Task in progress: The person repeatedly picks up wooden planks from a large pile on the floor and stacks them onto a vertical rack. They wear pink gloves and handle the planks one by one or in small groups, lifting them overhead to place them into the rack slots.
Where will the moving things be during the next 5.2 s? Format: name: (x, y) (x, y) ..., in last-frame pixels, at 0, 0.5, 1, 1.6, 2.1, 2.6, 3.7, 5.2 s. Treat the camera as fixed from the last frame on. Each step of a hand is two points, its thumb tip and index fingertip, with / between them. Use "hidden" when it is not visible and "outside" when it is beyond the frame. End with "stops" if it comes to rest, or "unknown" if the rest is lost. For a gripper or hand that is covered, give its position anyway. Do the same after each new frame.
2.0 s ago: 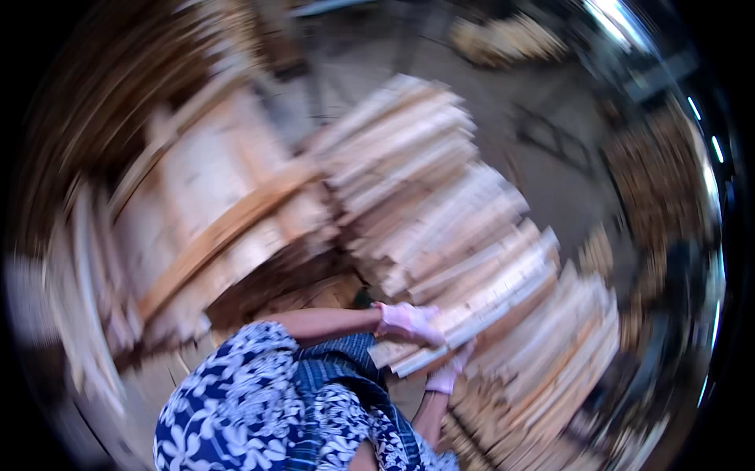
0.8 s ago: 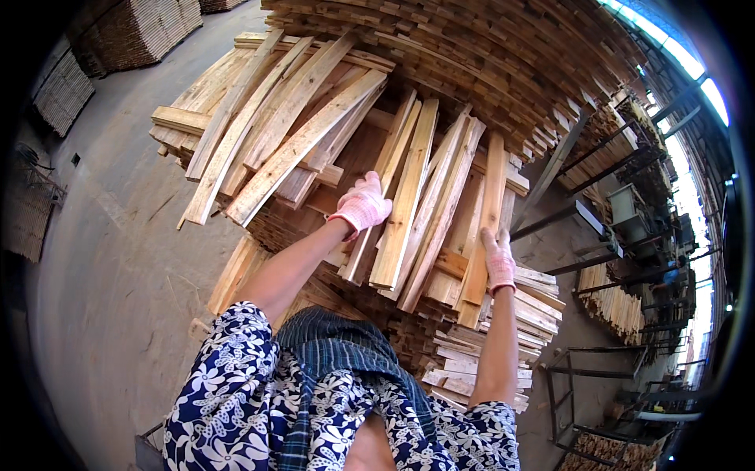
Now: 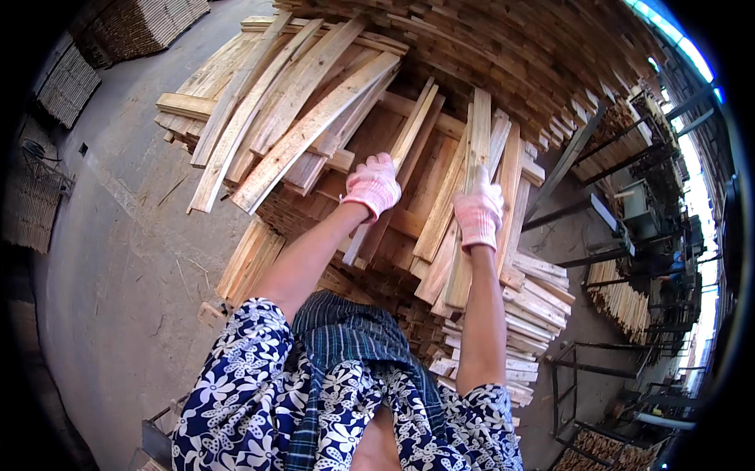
bundle of pale wooden planks: (454, 194) (437, 179) hidden hidden hidden hidden hidden hidden
orange-brown wooden plank: (508, 200) (508, 200) (508, 200) (508, 200) (508, 200) (508, 200) (500, 207) (440, 179)
left hand: (393, 184)/(377, 164) (388, 168)/(385, 149) (312, 259)/(303, 238) (356, 185)/(364, 166) (352, 161)/(356, 157) (330, 161)/(350, 155) (473, 208)/(479, 171) (419, 141)/(413, 132)
right hand: (458, 195)/(483, 168) (404, 162)/(428, 142) (363, 147)/(392, 126) (366, 132)/(386, 126) (449, 181)/(462, 161) (394, 170)/(410, 155) (484, 204)/(514, 197) (426, 175)/(455, 161)

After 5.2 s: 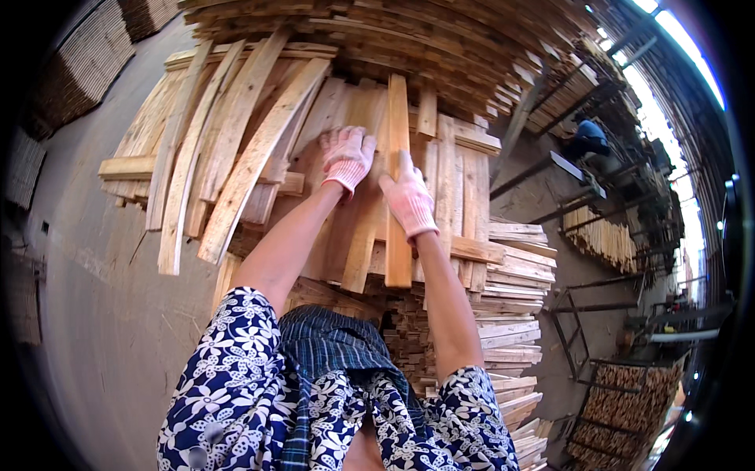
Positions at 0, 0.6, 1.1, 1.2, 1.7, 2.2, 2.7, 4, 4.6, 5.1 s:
orange-brown wooden plank: (399, 177) (453, 205) (400, 189) (401, 190) (410, 174) (397, 174) stops
wide knotty plank: (260, 151) (260, 151) (260, 151) (260, 151) (260, 151) (279, 162) (270, 109) (443, 176) stops
long pale plank: (189, 151) (189, 151) (189, 151) (189, 151) (189, 151) (191, 157) (171, 148) (448, 195) (468, 199) (458, 226)
pale tan plank: (238, 112) (238, 112) (238, 112) (238, 112) (238, 112) (238, 112) (278, 108) hidden hidden hidden
yellowish wooden plank: (210, 151) (210, 151) (210, 151) (210, 151) (210, 151) (210, 151) (210, 151) (461, 200) hidden hidden
left hand: (369, 141)/(360, 133) (382, 150)/(366, 145) (369, 298)/(379, 269) (366, 291)/(380, 266) (378, 280)/(388, 248) (204, 266)/(179, 229) (172, 252)/(153, 218) (453, 214)/(447, 180) (475, 310)/(493, 273) (449, 266)/(447, 239)
right hand: (383, 175)/(410, 153) (437, 211)/(455, 188) (394, 182)/(406, 167) (391, 184)/(401, 166) (392, 154)/(403, 144) (275, 122)/(303, 93) (263, 89)/(283, 63) (466, 157)/(463, 150) (457, 190)/(472, 157) (447, 162)/(460, 152)

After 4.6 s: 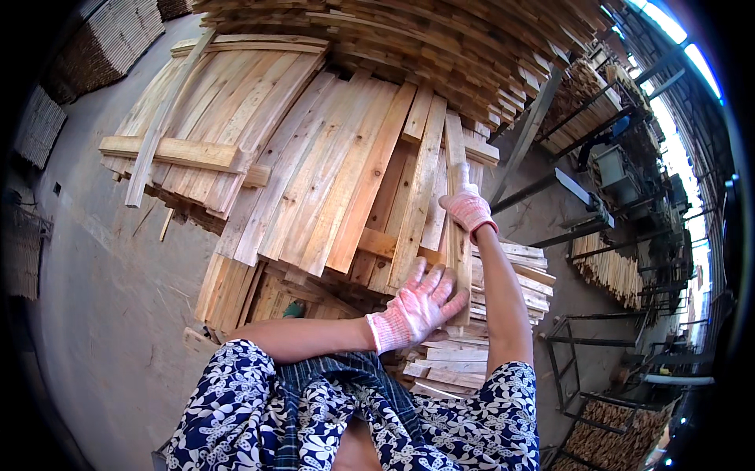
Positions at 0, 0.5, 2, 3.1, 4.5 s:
long pale plank: (458, 212) (445, 240) (362, 177) hidden hidden
left hand: (441, 332)/(466, 295) (413, 280)/(415, 250) (164, 170)/(159, 142) (367, 330)/(398, 309) (409, 404)/(420, 382)
right hand: (444, 201)/(466, 167) (436, 169)/(455, 160) (346, 135)/(366, 107) (449, 184)/(458, 172) (422, 409)/(429, 427)

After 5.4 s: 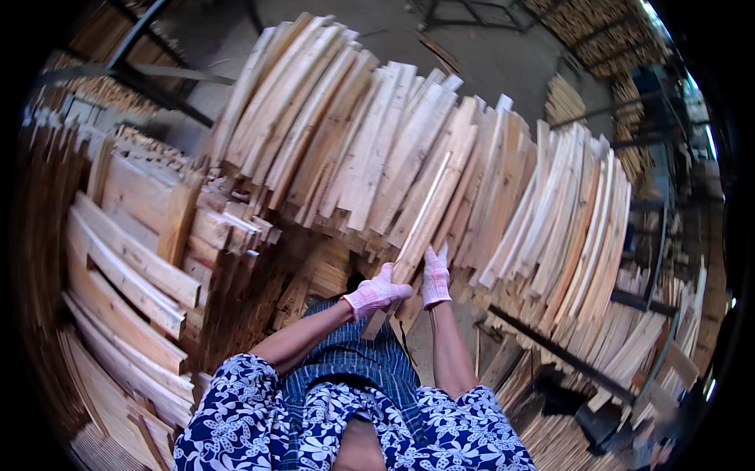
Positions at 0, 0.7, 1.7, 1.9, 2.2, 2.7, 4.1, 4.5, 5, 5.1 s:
small bunch of wooden planks: (422, 230) (119, 259) (108, 257) (115, 263) (127, 270) (104, 303) (147, 245) (132, 238) stops
left hand: (414, 295)/(391, 269) (186, 334)/(166, 306) (142, 309)/(137, 280) (137, 330)/(120, 317) (157, 353)/(137, 344) (137, 317)/(117, 301) (157, 266)/(135, 269) (311, 263)/(298, 229) (373, 203)/(339, 182) (369, 200)/(335, 180)
right hand: (427, 247)/(442, 237) (160, 217)/(144, 167) (113, 254)/(106, 217) (149, 227)/(138, 190) (174, 209)/(158, 182) (133, 159)/(139, 138) (127, 197)/(122, 191) (354, 183)/(363, 163) (388, 175)/(413, 186) (386, 173)/(406, 186)

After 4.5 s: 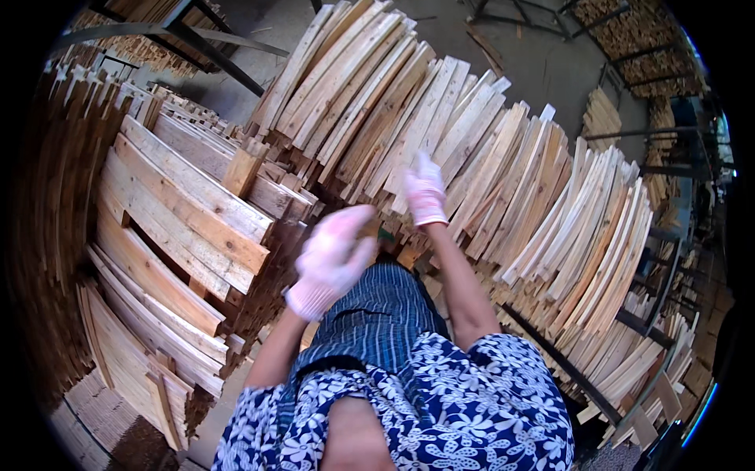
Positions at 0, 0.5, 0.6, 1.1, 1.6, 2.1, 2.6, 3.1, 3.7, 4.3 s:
bunch of pale gray planks: (427, 124) (427, 124) (431, 124) (431, 127) (434, 182) (365, 81) (185, 205) (187, 200) (180, 213) (169, 219)
left hand: (359, 239)/(352, 206) (414, 188)/(383, 163) (411, 185)/(380, 161) (429, 186)/(394, 160) (422, 245)/(396, 219) (403, 219)/(351, 167) (193, 251)/(185, 237) (211, 245)/(200, 233) (196, 263)/(201, 236) (178, 313)/(174, 269)
right hand: (403, 168)/(414, 150) (432, 163)/(453, 177) (430, 161)/(446, 176) (438, 159)/(439, 169) (437, 206)/(432, 200) (394, 133)/(392, 105) (180, 130)/(189, 119) (199, 167)/(186, 142) (175, 216)/(163, 182) (160, 186)/(144, 139)

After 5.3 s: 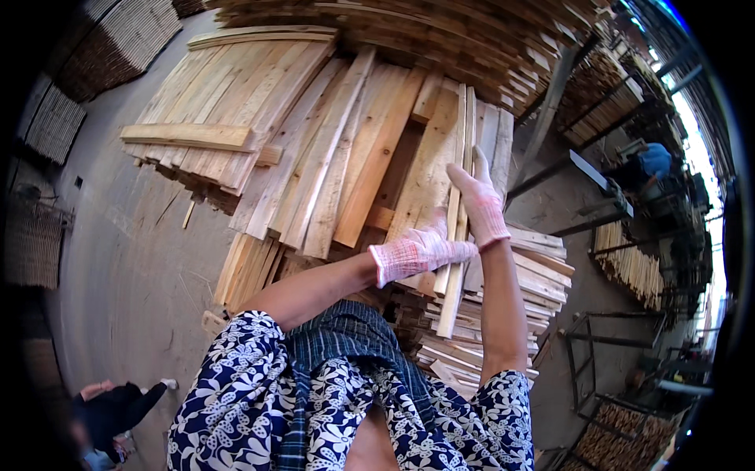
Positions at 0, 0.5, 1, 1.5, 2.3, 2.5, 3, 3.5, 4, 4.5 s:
pair of narrow wooden slats: (328, 144) (339, 153) (244, 146) (184, 233) (221, 266) (223, 261) (230, 272) (235, 257) (238, 267) (294, 252)
narrow pale wooden slat: hidden (462, 195) (449, 155) (427, 85) (423, 83) (424, 90) (427, 82) (419, 77) (426, 80) (433, 87)
left hand: (464, 247)/(436, 217) (359, 138)/(348, 110) (259, 118)/(258, 89) (199, 234)/(204, 225) (211, 260)/(222, 256) (218, 256)/(226, 253) (222, 268)/(229, 265) (249, 263)/(249, 256) (282, 275)/(278, 264) (293, 255)/(300, 248)
right hand: (452, 167)/(472, 151) (449, 175)/(457, 153) (434, 152)/(435, 120) (431, 91)/(410, 71) (434, 97)/(411, 74) (419, 99)/(405, 74) (398, 87)/(385, 68) (392, 85)/(381, 64) (445, 99)/(439, 75) (429, 112)/(416, 87)

